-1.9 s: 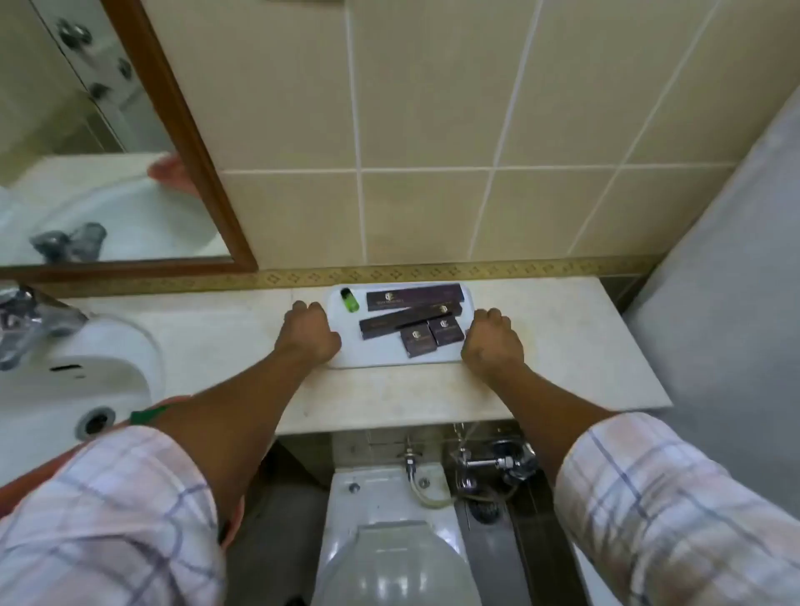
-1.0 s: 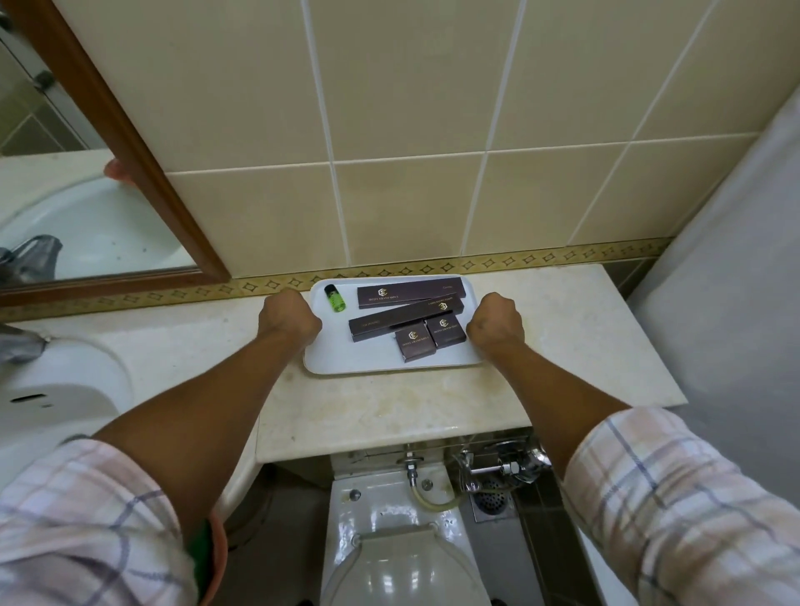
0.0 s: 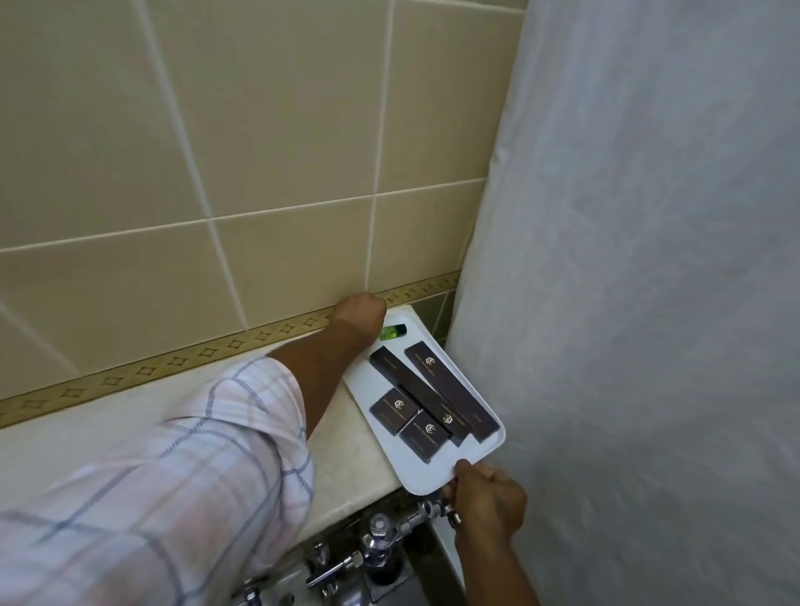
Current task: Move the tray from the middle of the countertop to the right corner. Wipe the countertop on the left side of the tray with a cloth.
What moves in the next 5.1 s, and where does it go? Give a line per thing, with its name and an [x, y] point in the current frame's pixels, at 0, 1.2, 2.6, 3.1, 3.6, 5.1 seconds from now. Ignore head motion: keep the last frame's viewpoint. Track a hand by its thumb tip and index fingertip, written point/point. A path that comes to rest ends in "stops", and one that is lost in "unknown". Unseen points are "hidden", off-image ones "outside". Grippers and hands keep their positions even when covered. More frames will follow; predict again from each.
white tray with toiletries: [419, 400] [405, 390] stops
green cloth: hidden outside outside outside outside [142, 541]
left hand: [367, 314]/[370, 314] outside outside outside outside outside
right hand: [456, 465]/[462, 468] outside outside outside outside [96, 552]/[115, 487]

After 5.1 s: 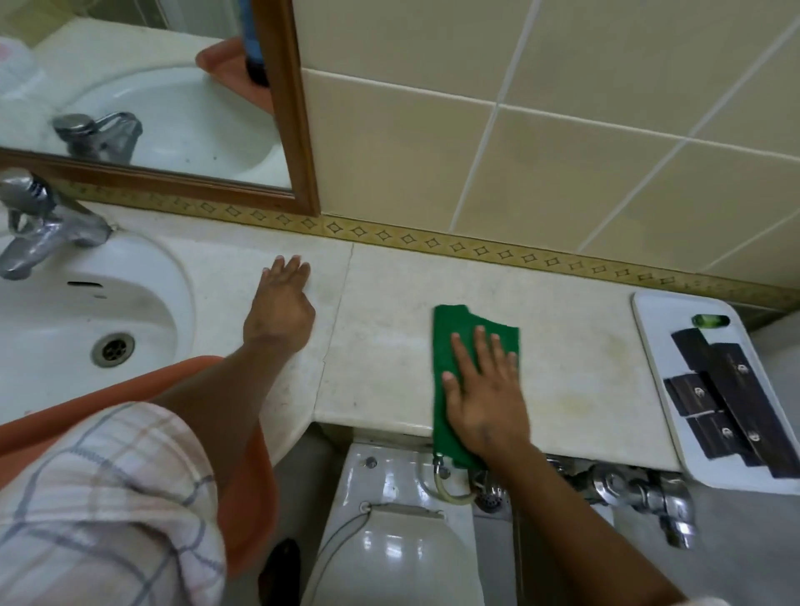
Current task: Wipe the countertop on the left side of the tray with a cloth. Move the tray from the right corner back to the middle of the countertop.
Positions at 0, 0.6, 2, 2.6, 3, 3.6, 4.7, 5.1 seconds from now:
green cloth: [476, 381] [533, 370] [578, 410] [482, 392] [557, 331] [498, 393] [346, 310] [324, 285]
left hand: [299, 288]/[300, 258] [391, 313]/[385, 279] [399, 313]/[387, 280] [396, 314]/[386, 281] [392, 311]/[384, 281] [387, 310]/[385, 280] [361, 268]/[345, 249] [467, 263]/[468, 257]
right hand: [448, 370]/[460, 331] [508, 343]/[526, 315] [563, 387]/[576, 352] [468, 376]/[483, 339] [534, 306]/[559, 285] [476, 376]/[491, 340] [340, 347]/[350, 351] [647, 396]/[658, 401]

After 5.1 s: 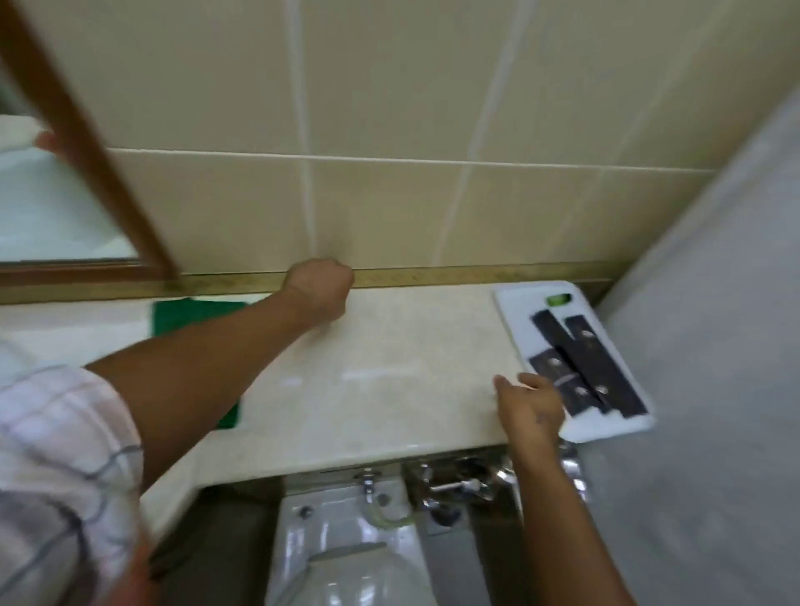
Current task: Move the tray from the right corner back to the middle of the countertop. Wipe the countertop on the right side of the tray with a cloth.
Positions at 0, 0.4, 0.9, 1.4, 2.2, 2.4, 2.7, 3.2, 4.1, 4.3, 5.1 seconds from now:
white tray with toiletries: [572, 360] [572, 361] [526, 361] [365, 332] stops
green cloth: [198, 344] [198, 344] [198, 344] [198, 344] [204, 361] [196, 361] [335, 381] [503, 364] [556, 324] [556, 349] [567, 349]
left hand: [329, 294]/[333, 288] [519, 281]/[517, 281] [436, 315]/[430, 310] [266, 355]/[255, 354] [211, 328]/[166, 319] [200, 333]/[181, 318] [324, 344]/[325, 320] [483, 350]/[485, 325] [454, 415]/[475, 390] stops
right hand: [499, 377]/[512, 379] [607, 426]/[617, 432] [608, 403]/[612, 395] [453, 324]/[448, 319] [187, 428]/[179, 396] [191, 414]/[189, 408] [366, 463]/[346, 435] [545, 420]/[520, 379] [540, 311]/[537, 290] [537, 344]/[537, 319] [547, 339]/[552, 314]

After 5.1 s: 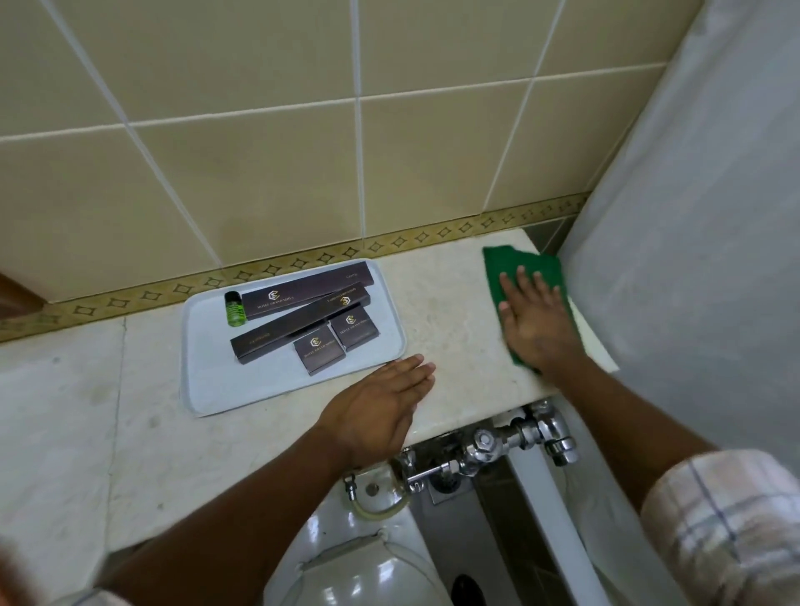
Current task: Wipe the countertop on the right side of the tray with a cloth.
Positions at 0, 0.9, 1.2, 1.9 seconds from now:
green cloth: [531, 305] [478, 379] [226, 466] outside
left hand: [412, 404]/[432, 371] [474, 340]/[459, 321] [165, 465]/[163, 446] outside
right hand: [505, 299]/[509, 269] [493, 407]/[496, 405] [289, 440]/[289, 380] outside

